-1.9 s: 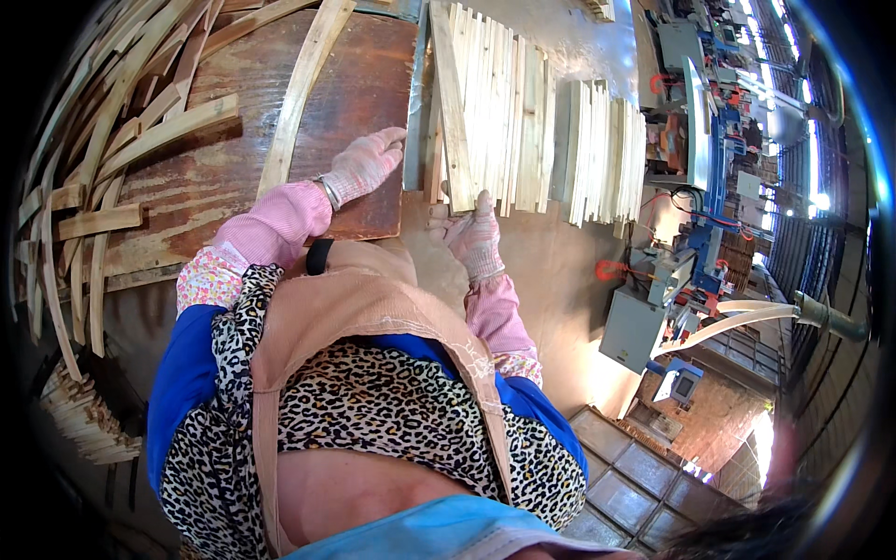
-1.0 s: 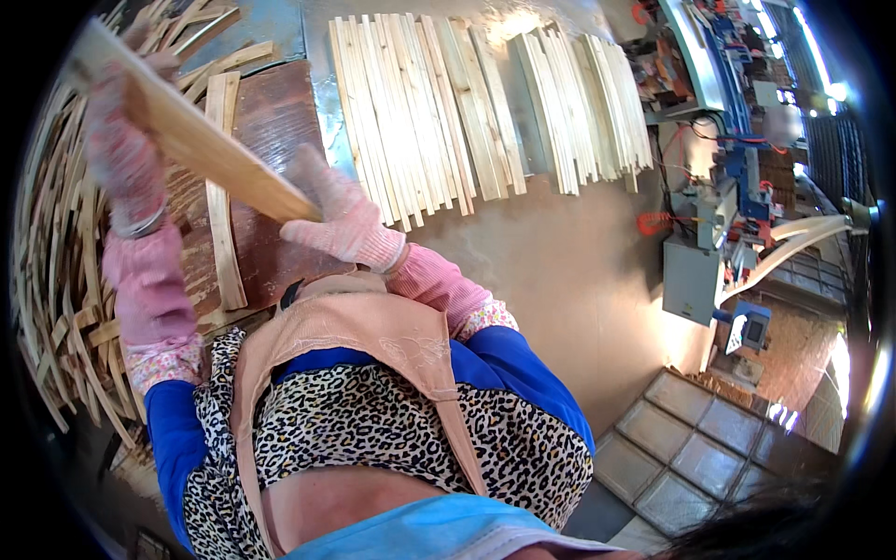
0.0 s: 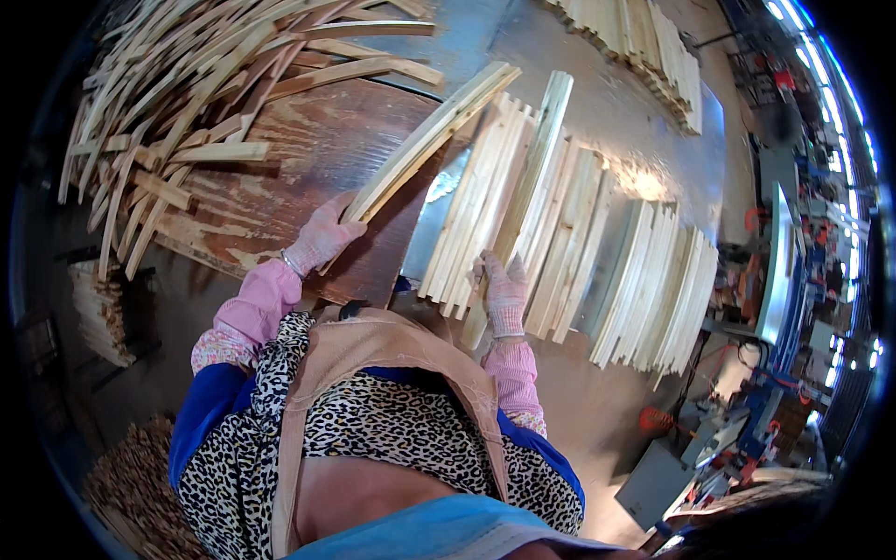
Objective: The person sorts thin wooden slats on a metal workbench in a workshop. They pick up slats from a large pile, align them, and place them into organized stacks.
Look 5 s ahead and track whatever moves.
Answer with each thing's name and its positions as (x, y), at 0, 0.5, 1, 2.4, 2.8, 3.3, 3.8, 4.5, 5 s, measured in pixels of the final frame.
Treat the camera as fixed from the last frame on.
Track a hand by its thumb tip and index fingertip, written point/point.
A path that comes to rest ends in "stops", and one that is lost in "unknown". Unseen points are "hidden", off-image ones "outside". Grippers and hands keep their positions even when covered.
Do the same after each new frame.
pale wooden slat: (529, 196) (578, 237) (550, 234) (392, 165) (373, 138) (89, 244) (97, 286) hidden hidden
pair of pale wooden slats: (413, 151) (520, 195) (518, 219) hidden hidden hidden hidden hidden hidden
left hand: (363, 226)/(364, 196) (498, 255)/(480, 227) (493, 255)/(487, 235) (189, 154)/(178, 138) (212, 171)/(213, 155) (141, 259)/(127, 259) (104, 285)/(106, 287) (96, 256)/(95, 259) (126, 268)/(135, 262)
right hand: (491, 255)/(492, 251) (534, 283)/(536, 278) (520, 273)/(521, 267) (376, 229)/(383, 218) (370, 230)/(376, 213) (159, 284)/(138, 264) (147, 287)/(151, 269) (116, 305)/(124, 290) (100, 272)/(108, 270)

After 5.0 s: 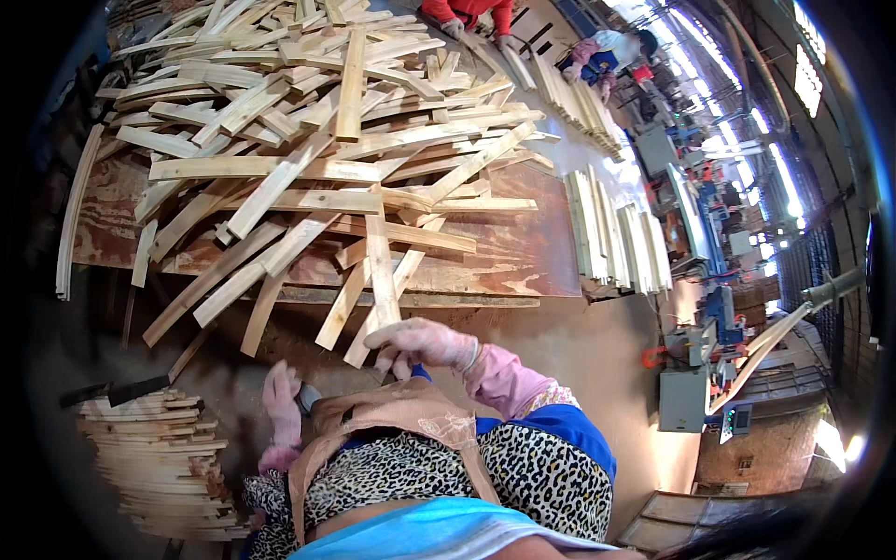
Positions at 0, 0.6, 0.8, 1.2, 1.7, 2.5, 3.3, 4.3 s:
pale wooden slat: (441, 134) (467, 172) (523, 197) (567, 202) (566, 210) hidden hidden hidden
pale wooden slat: (381, 266) (366, 288) (405, 294) (530, 205) (566, 220) hidden hidden hidden
pale wooden slat: hidden hidden hidden hidden hidden (588, 156) (536, 214) (544, 213)
pale wooden slat: (477, 205) (477, 205) (477, 205) (477, 205) (477, 205) hidden (478, 202) (524, 239)
left hand: (279, 372)/(283, 364) (390, 381)/(382, 387) (413, 385)/(400, 376) (517, 265)/(501, 256) (574, 261)/(565, 253) (597, 137)/(586, 139) (461, 205)/(454, 214) (508, 254)/(496, 258)
right hand: (393, 338)/(368, 344) (460, 171)/(455, 173) (524, 198)/(519, 195) (570, 226)/(574, 223) (564, 240)/(572, 230) (570, 231)/(570, 225) (524, 260)/(517, 252) (590, 236)/(592, 231)

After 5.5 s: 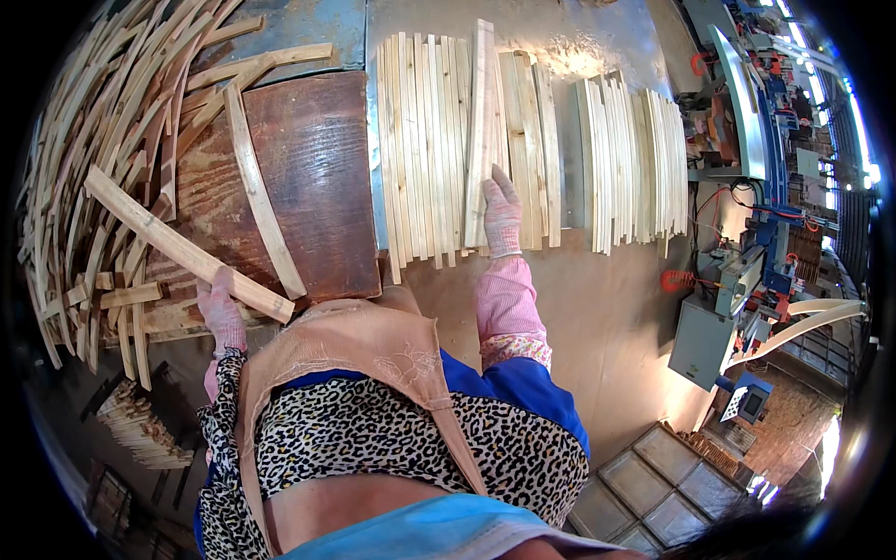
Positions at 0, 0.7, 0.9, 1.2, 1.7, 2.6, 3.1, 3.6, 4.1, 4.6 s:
pale wooden slat: (255, 193) (255, 193) (255, 193) (255, 193) (255, 193) (270, 160) (269, 168) (269, 168) (304, 171) (413, 106)
pale wooden slat: (182, 249) (186, 223) (183, 232) (183, 232) (271, 165) (315, 174) (378, 140) hidden hidden hidden
thin pale wooden slat: (482, 133) (561, 128) (581, 158) (592, 160) hidden hidden hidden hidden hidden hidden
tan wooden slat: hidden hidden hidden hidden hidden (233, 104) (233, 104) (228, 107) (241, 120) (373, 67)
left hand: (220, 268)/(218, 263) (217, 263)/(215, 256) (216, 267)/(212, 260) (212, 265)/(209, 259) (284, 205)/(287, 202) (287, 205)/(257, 178) (214, 153)/(201, 134) (214, 135)/(198, 122) (223, 143)/(206, 134) (324, 100)/(318, 96)
right hand: (487, 182)/(492, 168) (550, 184)/(564, 174) (573, 199)/(586, 195) (584, 215)/(599, 219) (418, 186)/(422, 164) (338, 214)/(354, 197) (392, 192)/(414, 170) (275, 220)/(294, 181) (311, 235)/(335, 199) (366, 221)/(410, 184)

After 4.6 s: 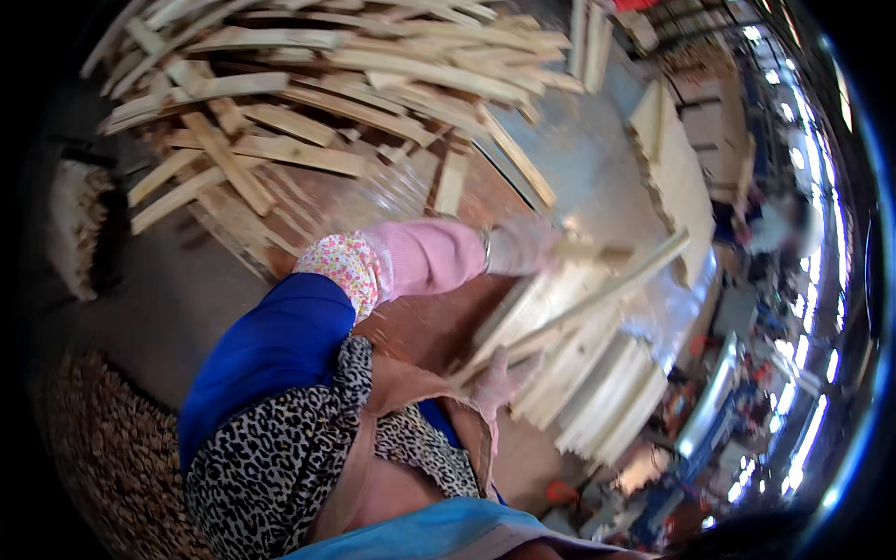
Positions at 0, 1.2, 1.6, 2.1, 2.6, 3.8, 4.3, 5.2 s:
pale wooden slat: (581, 308) (46, 176) (66, 201) (75, 186) (82, 184) hidden hidden hidden
pair of tan wooden slats: (227, 161) (227, 161) (227, 161) (227, 161) (227, 161) (227, 161) (227, 161) (329, 221)
bunch of pale wooden slats: hidden hidden hidden hidden hidden (150, 186) (150, 186) (208, 173)
left hand: (548, 252)/(542, 241) (91, 206)/(98, 200) (80, 205)/(84, 209) (82, 181)/(84, 191) (90, 182)/(90, 188) (92, 190)/(89, 192) (145, 212)/(148, 184) (183, 203)/(196, 163)
right hand: (494, 345)/(530, 342) (167, 218)/(175, 173) (134, 193)/(152, 172) (137, 184)/(153, 169) (133, 201)/(144, 184) (117, 214)/(128, 197) (260, 202)/(278, 169) (371, 313)/(394, 289)

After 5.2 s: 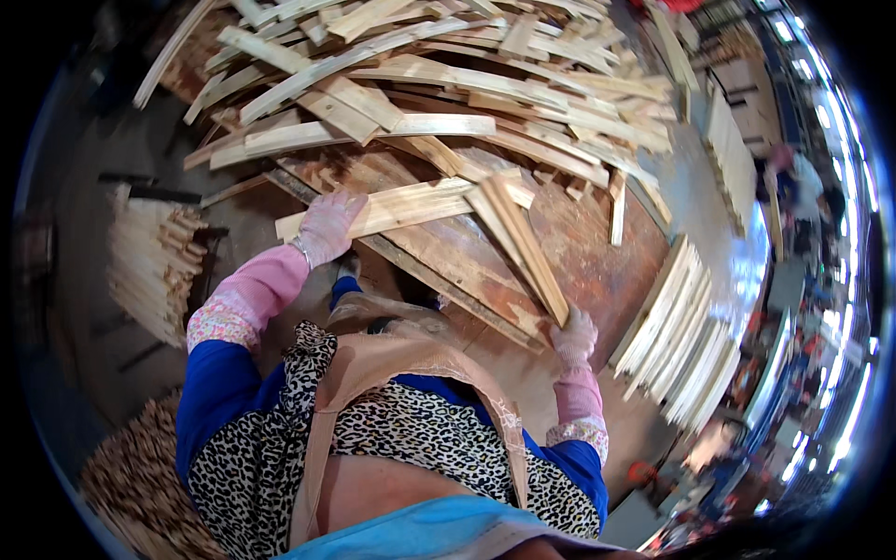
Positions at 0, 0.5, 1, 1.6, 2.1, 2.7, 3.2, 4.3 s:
pair of tan wooden slats: (518, 249) (485, 331) (534, 520) outside hidden hidden hidden hidden
bunch of pale wooden slats: (399, 207) (459, 246) (473, 253) (520, 328) (490, 476) (527, 484) (585, 378) (628, 323)
tan wooden slat: hidden hidden hidden hidden hidden hidden (561, 378) (678, 326)
left hand: (348, 235)/(362, 193) (438, 227)/(456, 262) (437, 232)/(446, 249) (479, 331)/(484, 329) (460, 466)/(455, 464) (493, 474)/(500, 462) (546, 386)/(547, 381) (609, 341)/(596, 332)
right hand: (550, 325)/(568, 303) (446, 359)/(437, 348) (471, 466)/(486, 459) outside (419, 467)/(425, 470) outside (538, 389)/(544, 378) (660, 341)/(668, 342)

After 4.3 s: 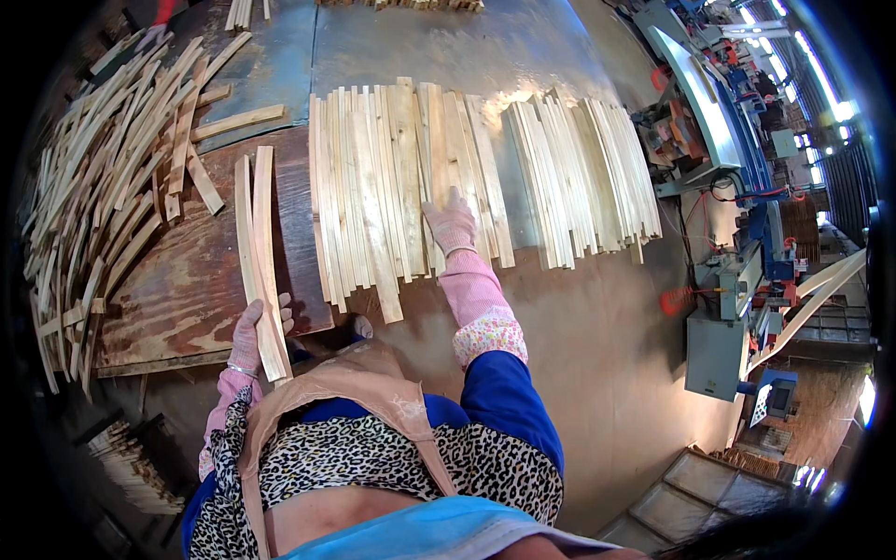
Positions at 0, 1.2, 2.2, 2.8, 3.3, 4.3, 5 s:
bundle of wide wooden slats: hidden (449, 169) (444, 184) (450, 182) (448, 167) (381, 187) (380, 197)
left hand: (256, 299)/(273, 292) (480, 223)/(444, 203) (463, 226)/(432, 203) (463, 224)/(435, 203) (442, 201)/(448, 189) (376, 217)/(356, 199) (367, 217)/(369, 204)
right hand: (426, 204)/(455, 189) (488, 207)/(506, 199) (483, 202)/(488, 193) (487, 203)/(499, 198) (459, 199)/(460, 182) (379, 204)/(389, 187) (394, 205)/(398, 192)

